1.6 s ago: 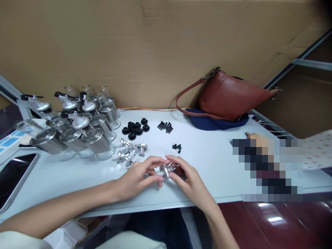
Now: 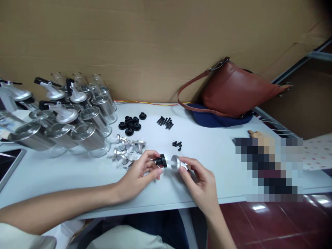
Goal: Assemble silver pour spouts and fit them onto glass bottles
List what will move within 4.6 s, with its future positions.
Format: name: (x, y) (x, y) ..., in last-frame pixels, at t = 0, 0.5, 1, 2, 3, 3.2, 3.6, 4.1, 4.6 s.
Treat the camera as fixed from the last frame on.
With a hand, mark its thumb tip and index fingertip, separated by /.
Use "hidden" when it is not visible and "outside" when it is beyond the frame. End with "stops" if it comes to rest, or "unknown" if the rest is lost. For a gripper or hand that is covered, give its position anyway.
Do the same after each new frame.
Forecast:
silver pour spout with black tip: (176, 163) (170, 167) (167, 170) (162, 170) (164, 163) (163, 165) (159, 168) (159, 173) (164, 165)
black ribbed rubber stopper: (161, 161) (163, 166) (160, 169) (156, 170) (164, 165) (162, 167) (159, 172) (159, 178) (162, 170)
left hand: (162, 168)/(158, 160) (162, 172)/(161, 163) (163, 173)/(160, 168) (161, 173)/(156, 170) (160, 166)/(160, 158) (162, 169)/(160, 162) (159, 180)/(161, 161) (155, 188)/(156, 171) (157, 176)/(157, 164)
right hand: (180, 166)/(176, 163) (175, 169)/(169, 164) (175, 175)/(165, 169) (168, 171)/(159, 169) (167, 168)/(167, 163) (166, 169)/(165, 164) (163, 177)/(160, 168) (165, 185)/(162, 178) (161, 176)/(168, 172)

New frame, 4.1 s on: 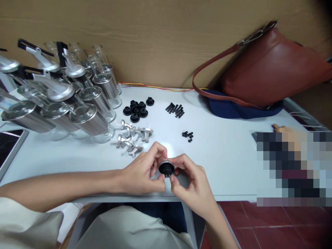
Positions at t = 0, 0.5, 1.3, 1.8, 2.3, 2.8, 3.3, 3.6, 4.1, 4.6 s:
silver pour spout with black tip: (167, 164) (173, 156) (167, 153) (167, 163) (162, 151) (161, 149) (163, 151) (164, 150) (165, 150) (165, 152)
black ribbed rubber stopper: (167, 169) (171, 162) (167, 159) (165, 169) (161, 157) (158, 155) (160, 156) stops
thin black plastic lever: hidden hidden hidden (179, 114) (178, 118) (180, 141) (171, 142) (173, 135) (174, 131) (180, 149)
left hand: (162, 180)/(163, 162) (165, 167)/(165, 154) (169, 167)/(174, 153) (162, 178)/(173, 170) (159, 165)/(167, 154) (159, 160)/(166, 153) (165, 159)/(161, 144) (166, 160)/(161, 140) (166, 159)/(167, 141) (168, 163)/(165, 136)
right hand: (173, 177)/(170, 170) (169, 168)/(177, 163) (179, 156)/(176, 151) (180, 116)/(179, 118) (180, 117)/(184, 122) (183, 140)/(185, 142) (177, 146)/(179, 144) (180, 136)/(179, 137) (177, 123)/(174, 125) (182, 140)/(169, 132)

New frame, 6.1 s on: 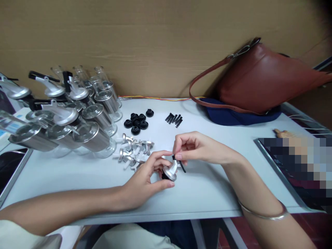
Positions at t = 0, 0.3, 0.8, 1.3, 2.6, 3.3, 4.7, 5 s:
silver pour spout with black tip: (170, 171) (170, 171) (170, 173) (170, 173) (170, 173) (168, 172) (180, 148) (214, 167)
black ribbed rubber stopper: (165, 176) (165, 176) (164, 178) (164, 178) (165, 179) (163, 177) (181, 157) (212, 178)
thin black plastic lever: (182, 165) (182, 165) (180, 164) (181, 165) (181, 163) (179, 165) (178, 133) (224, 145)
glass bottle with steel sleeve: (63, 136) (63, 136) (63, 136) (63, 136) (63, 136) (63, 136) (62, 137) (8, 194)
left hand: (173, 186)/(170, 156) (173, 183)/(175, 153) (174, 188)/(171, 158) (175, 188)/(176, 157) (175, 187)/(176, 158) (172, 186)/(172, 157) (52, 127)/(32, 114) unknown
right hand: (174, 162)/(179, 158) (175, 158)/(181, 157) (187, 181)/(179, 157) (189, 182)/(180, 156) (184, 182)/(178, 157) (181, 172)/(179, 156) (180, 131)/(177, 139) (228, 150)/(212, 149)

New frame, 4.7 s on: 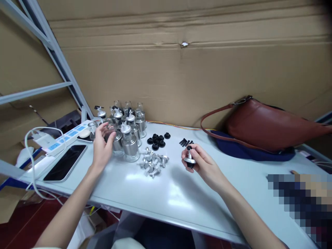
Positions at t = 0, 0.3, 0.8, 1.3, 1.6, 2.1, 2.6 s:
silver pour spout with black tip: (189, 159) (209, 169) (224, 174) (207, 176) (208, 177) (210, 184) (211, 185)
black ribbed rubber stopper: (190, 165) (207, 176) (218, 181) hidden hidden hidden hidden
thin black plastic lever: (189, 149) (214, 156) (240, 162) (212, 161) (214, 164) (212, 173) (213, 179)
glass bottle with steel sleeve: (116, 140) (107, 157) (186, 188) (191, 192) (192, 193) (194, 197) (202, 196)
left hand: (115, 133)/(108, 124) (100, 149)/(86, 138) (191, 181)/(186, 162) (199, 189)/(205, 168) (202, 191)/(211, 172) (209, 201)/(212, 180) (205, 197)/(213, 193)
right hand: (190, 147)/(188, 154) (214, 157)/(209, 159) (236, 165)/(233, 160) (212, 166)/(204, 156) (211, 167)/(205, 159) (216, 178)/(208, 167) (223, 184)/(214, 173)

